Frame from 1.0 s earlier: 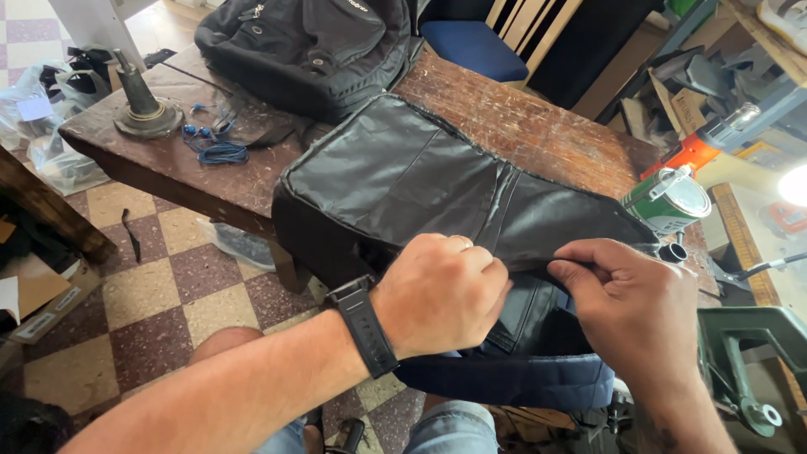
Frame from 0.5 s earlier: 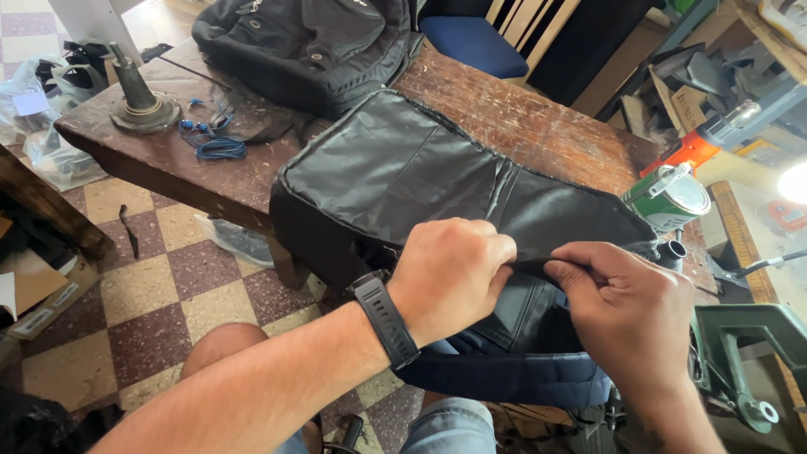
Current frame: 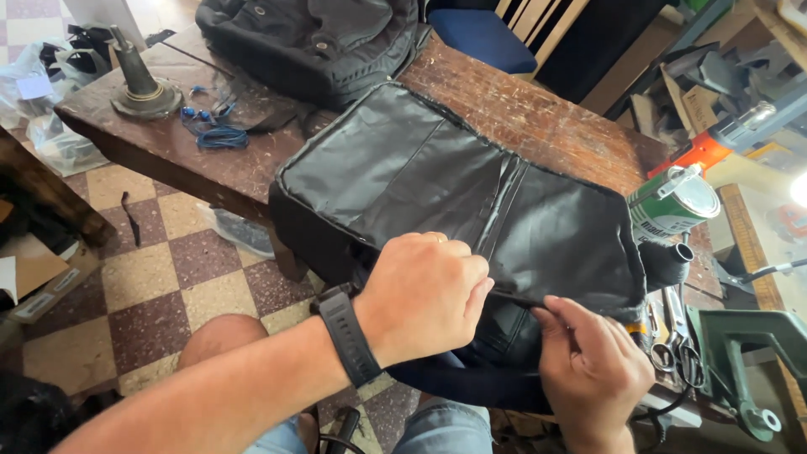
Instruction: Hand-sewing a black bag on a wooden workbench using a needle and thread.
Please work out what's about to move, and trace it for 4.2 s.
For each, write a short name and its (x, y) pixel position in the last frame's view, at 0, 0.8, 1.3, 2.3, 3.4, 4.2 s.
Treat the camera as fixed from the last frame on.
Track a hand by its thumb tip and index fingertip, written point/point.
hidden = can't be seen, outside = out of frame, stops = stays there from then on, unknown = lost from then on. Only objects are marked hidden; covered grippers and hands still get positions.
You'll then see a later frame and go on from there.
black bag with shiny lining: (464, 227) (471, 228) (467, 228) (471, 229) (452, 232) (448, 234)
sewing needle with thread: hidden (555, 377) (550, 375) (565, 375) hidden (498, 330)
left hand: (489, 280)/(461, 294) (491, 311)/(492, 308) (481, 305)/(478, 314) (489, 297)/(491, 307) (480, 284)/(482, 302) (474, 292)/(475, 311)
right hand: (546, 301)/(555, 301) (541, 314)/(545, 316) (546, 316)/(546, 320) (550, 308)/(551, 315) (518, 363)/(514, 361) (492, 358)/(482, 352)

